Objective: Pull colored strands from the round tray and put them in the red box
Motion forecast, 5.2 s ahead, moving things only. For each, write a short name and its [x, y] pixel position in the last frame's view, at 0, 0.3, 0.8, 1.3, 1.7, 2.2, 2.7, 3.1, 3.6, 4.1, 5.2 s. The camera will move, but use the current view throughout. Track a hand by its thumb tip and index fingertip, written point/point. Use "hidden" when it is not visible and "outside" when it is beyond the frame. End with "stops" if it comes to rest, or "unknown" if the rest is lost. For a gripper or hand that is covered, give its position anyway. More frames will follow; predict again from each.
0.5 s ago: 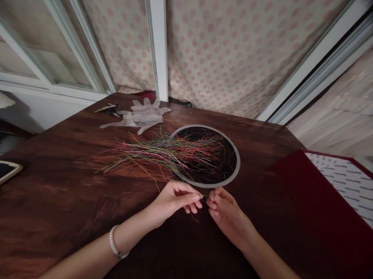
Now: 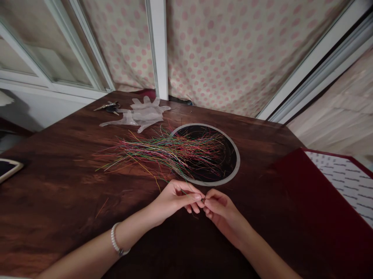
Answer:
left hand: [203, 196]/[205, 199] [205, 202]/[205, 204] [204, 198]/[202, 200] [202, 197]/[202, 199] [205, 202]/[206, 198] [202, 194]/[200, 197] [200, 193]/[200, 194] [203, 199]/[206, 198] [203, 203]/[207, 201] [202, 200]/[205, 198] [204, 209]/[204, 203]
right hand: [205, 203]/[206, 201] [205, 203]/[208, 202] [202, 205]/[203, 204] [205, 202]/[201, 203] [206, 201]/[202, 201] [205, 204]/[204, 199] [210, 199]/[209, 197] [207, 204]/[205, 202] [206, 205]/[204, 205] [207, 206]/[203, 204] [207, 207]/[204, 211]

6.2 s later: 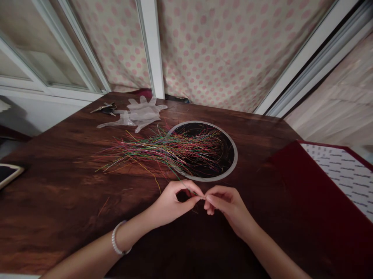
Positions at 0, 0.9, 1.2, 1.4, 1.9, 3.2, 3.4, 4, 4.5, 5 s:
green strand: [204, 198] [201, 195] [201, 195] [202, 195] [207, 200] [204, 208] [204, 205] [205, 199] [196, 193] [200, 191]
left hand: [200, 197]/[203, 199] [201, 195]/[200, 197] [201, 195]/[201, 197] [200, 195]/[201, 198] [203, 203]/[207, 204] [206, 210]/[205, 212] [206, 207]/[205, 211] [207, 203]/[205, 209] [193, 180]/[192, 182] [197, 184]/[198, 182]
right hand: [207, 196]/[205, 201] [205, 200]/[199, 197] [206, 201]/[200, 198] [205, 198]/[202, 204] [208, 197]/[211, 207] [206, 206]/[208, 213] [205, 203]/[209, 212] [208, 194]/[206, 200] [197, 203]/[189, 199] [204, 192]/[196, 202]

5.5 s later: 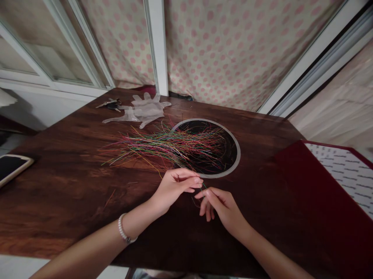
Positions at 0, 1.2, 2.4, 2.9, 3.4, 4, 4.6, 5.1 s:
green strand: [204, 187] [201, 184] outside hidden hidden hidden hidden hidden
left hand: [200, 179]/[200, 177] [193, 171]/[195, 171] [188, 164]/[196, 160] [189, 166]/[197, 167] [197, 178]/[201, 177] [188, 176]/[195, 174] [192, 179]/[199, 171] [189, 177]/[198, 172]
right hand: [205, 190]/[195, 199] [206, 189]/[201, 197] outside/[370, 230] outside [350, 196]/[343, 178] [211, 184]/[202, 174] [208, 189]/[200, 175] [207, 189]/[200, 174]

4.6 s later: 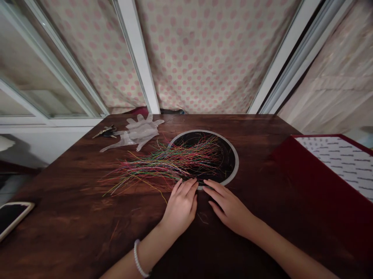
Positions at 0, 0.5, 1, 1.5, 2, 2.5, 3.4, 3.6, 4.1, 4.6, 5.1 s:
yellow-orange strand: hidden hidden hidden hidden [198, 191] [207, 199] [211, 198] [211, 194] [209, 198] [211, 203] [212, 204]
left hand: [195, 195]/[201, 184] [191, 193]/[200, 187] [189, 189]/[194, 180] [195, 193]/[203, 186] [195, 192]/[199, 192] [203, 200]/[207, 201] [204, 201]/[208, 199] [202, 197]/[205, 197] [202, 198]/[205, 199] [207, 204]/[212, 205] [209, 205]/[213, 206]
right hand: [213, 201]/[202, 189] [212, 202]/[202, 188] [213, 203]/[202, 187] [213, 205]/[202, 189] [212, 209]/[200, 195] [215, 206]/[207, 203] [216, 197]/[219, 204] [218, 194]/[218, 198] [217, 201]/[216, 202] [217, 205]/[214, 205] [216, 201]/[216, 202]

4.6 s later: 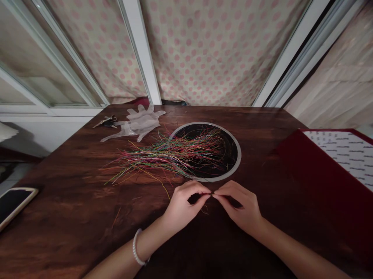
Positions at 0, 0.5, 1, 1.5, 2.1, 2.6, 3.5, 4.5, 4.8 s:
left hand: [208, 195]/[212, 196] [209, 196]/[214, 197] [208, 194]/[211, 198] [207, 191]/[207, 196] [207, 191]/[207, 194] [206, 190]/[204, 195] [205, 192]/[205, 197] [206, 191]/[210, 189] [204, 191]/[208, 192]

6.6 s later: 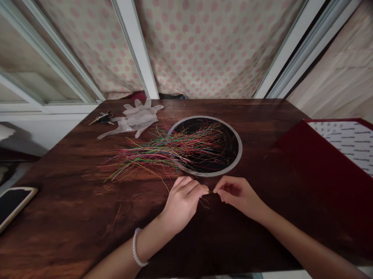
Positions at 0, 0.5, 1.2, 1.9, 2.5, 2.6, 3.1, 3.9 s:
yellow-orange strand: [211, 192] [212, 194] [211, 193] [213, 185] [212, 187] [212, 186] [212, 189] [212, 191]
left hand: [202, 189]/[207, 195] [205, 191]/[208, 199] [204, 192]/[209, 198] [201, 187]/[207, 189] [203, 188]/[208, 188] [203, 189]/[209, 187] [206, 190]/[208, 191] [205, 190]/[208, 192]
right hand: [216, 193]/[216, 195] [218, 192]/[216, 197] [217, 193]/[215, 197] [220, 186]/[219, 182] [220, 187]/[217, 190] [220, 187]/[218, 189] [217, 191]/[217, 195] [218, 194]/[221, 199]

